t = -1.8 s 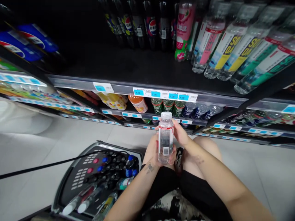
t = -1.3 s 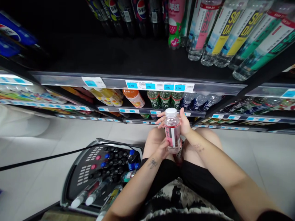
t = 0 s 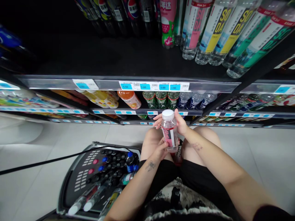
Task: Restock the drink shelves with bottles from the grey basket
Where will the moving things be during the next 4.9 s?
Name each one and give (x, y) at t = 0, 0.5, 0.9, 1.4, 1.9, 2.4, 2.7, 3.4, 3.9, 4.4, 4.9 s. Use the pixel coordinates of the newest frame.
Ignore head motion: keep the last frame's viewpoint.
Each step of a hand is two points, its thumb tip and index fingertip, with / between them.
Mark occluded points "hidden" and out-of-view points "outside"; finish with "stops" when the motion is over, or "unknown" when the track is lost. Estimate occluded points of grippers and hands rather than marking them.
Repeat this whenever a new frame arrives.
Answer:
clear soda water bottle with pink label: (170, 131) (168, 127) (164, 123) (161, 126) outside (235, 52) (226, 40) (231, 34) (235, 36) (238, 38) (239, 38)
left hand: (167, 143)/(173, 134) (171, 140)/(172, 132) (171, 135)/(171, 128) unknown
right hand: (178, 106)/(155, 121) (172, 105)/(165, 119) (156, 130)/(167, 121) (155, 134)/(163, 123) (261, 13)/outside (218, 45)/(236, 49) (215, 39)/(242, 34) (206, 51)/(216, 47) (206, 55)/(214, 48) (207, 59)/(217, 50) (286, 51)/outside

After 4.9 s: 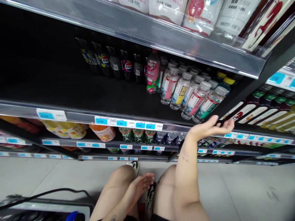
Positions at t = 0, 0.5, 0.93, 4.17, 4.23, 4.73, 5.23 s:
clear soda water bottle with yellow label: hidden hidden hidden outside outside outside (143, 158)
left hand: (147, 175)/(152, 176) (148, 175)/(153, 175) (149, 175)/(154, 175) outside outside outside/(94, 200) (137, 166)/(144, 166)
right hand: (216, 118)/(228, 116) (209, 110)/(209, 112) (200, 110)/(211, 111) (165, 121)/(187, 114) (160, 121)/(183, 111) (107, 205)/(102, 176) (130, 165)/(138, 154)

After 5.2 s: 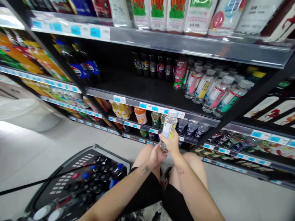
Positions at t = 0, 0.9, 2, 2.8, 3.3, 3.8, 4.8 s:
clear soda water bottle with yellow label: (168, 130) (171, 134) (169, 140) (169, 139) (161, 135) (167, 133) (202, 90)
left hand: (161, 141)/(167, 143) (160, 150)/(172, 157) (162, 161)/(166, 157) (162, 158)/(169, 156) (166, 146)/(169, 152) (162, 142)/(165, 151) (165, 141)/(167, 154)
right hand: (159, 134)/(164, 130) (181, 131)/(162, 135) (178, 138)/(158, 143) (177, 138)/(159, 142) (156, 142)/(160, 136) (156, 137)/(165, 130) (192, 92)/(207, 90)

